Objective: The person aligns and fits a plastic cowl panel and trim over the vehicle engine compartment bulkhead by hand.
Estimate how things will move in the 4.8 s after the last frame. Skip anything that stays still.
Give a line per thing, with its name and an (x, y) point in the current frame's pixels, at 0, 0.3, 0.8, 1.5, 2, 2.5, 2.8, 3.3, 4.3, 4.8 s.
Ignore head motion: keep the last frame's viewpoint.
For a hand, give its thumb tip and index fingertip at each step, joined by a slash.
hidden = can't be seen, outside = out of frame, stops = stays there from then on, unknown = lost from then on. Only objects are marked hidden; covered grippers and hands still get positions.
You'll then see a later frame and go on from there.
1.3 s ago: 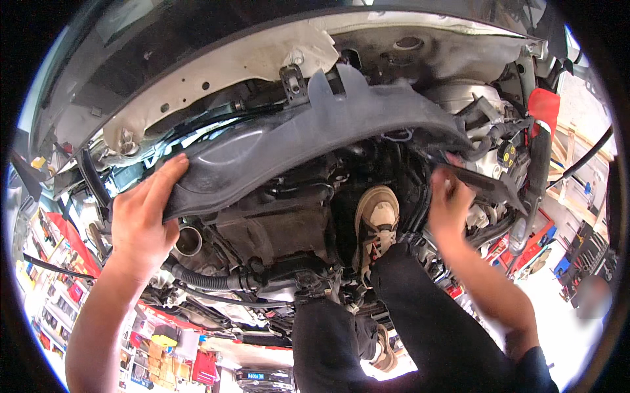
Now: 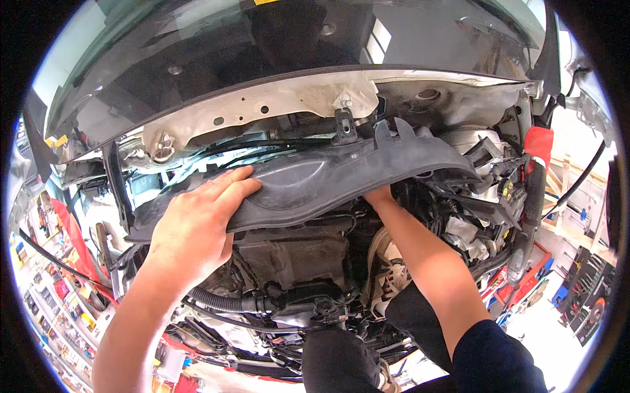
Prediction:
black plastic cowl panel: (340, 172) (334, 168) (334, 163) (341, 185) (346, 177) (358, 177) (427, 176) (363, 207) (365, 154) (370, 148)
left hand: (223, 228)/(250, 182) (219, 230)/(247, 183) (217, 214)/(241, 172) (229, 225)/(245, 188) (215, 233)/(237, 188) (193, 235)/(220, 187) (334, 261)/(334, 142) (390, 201)/(413, 183) (394, 147)/(416, 141) (393, 143)/(410, 135)
right hand: (350, 168)/(360, 148) (360, 161)/(368, 156) (358, 181)/(363, 176) (472, 225)/(488, 219) (465, 221)/(479, 220) (453, 244)/(464, 241) (464, 256)/(479, 219) (388, 203)/(384, 192) (401, 207)/(402, 203) (417, 211)/(411, 209)

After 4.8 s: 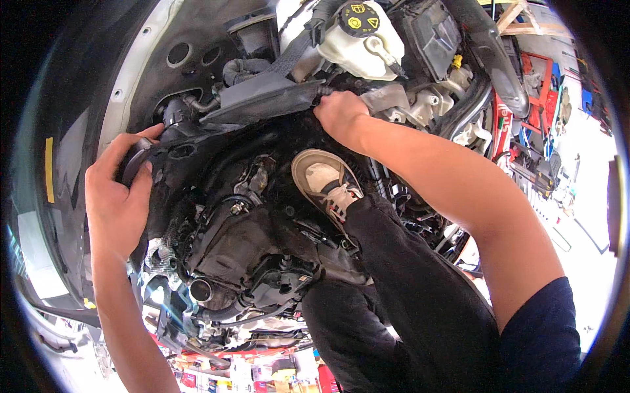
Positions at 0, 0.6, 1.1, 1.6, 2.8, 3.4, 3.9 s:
black plastic cowl panel: (182, 147) (183, 147) (214, 149) (233, 174) (203, 229) (243, 223) (253, 218)
left hand: (141, 167)/(152, 139) (134, 183)/(142, 148) (161, 197)/(166, 164) (194, 205)/(198, 182) (229, 212)/(219, 186) (183, 194)/(193, 192) (194, 177)/(201, 175)
right hand: (331, 118)/(327, 118) (330, 126)/(329, 123) (272, 100)/(241, 95) (287, 102)/(261, 98) (309, 111)/(303, 116) (298, 106)/(310, 115) (314, 102)/(323, 113)

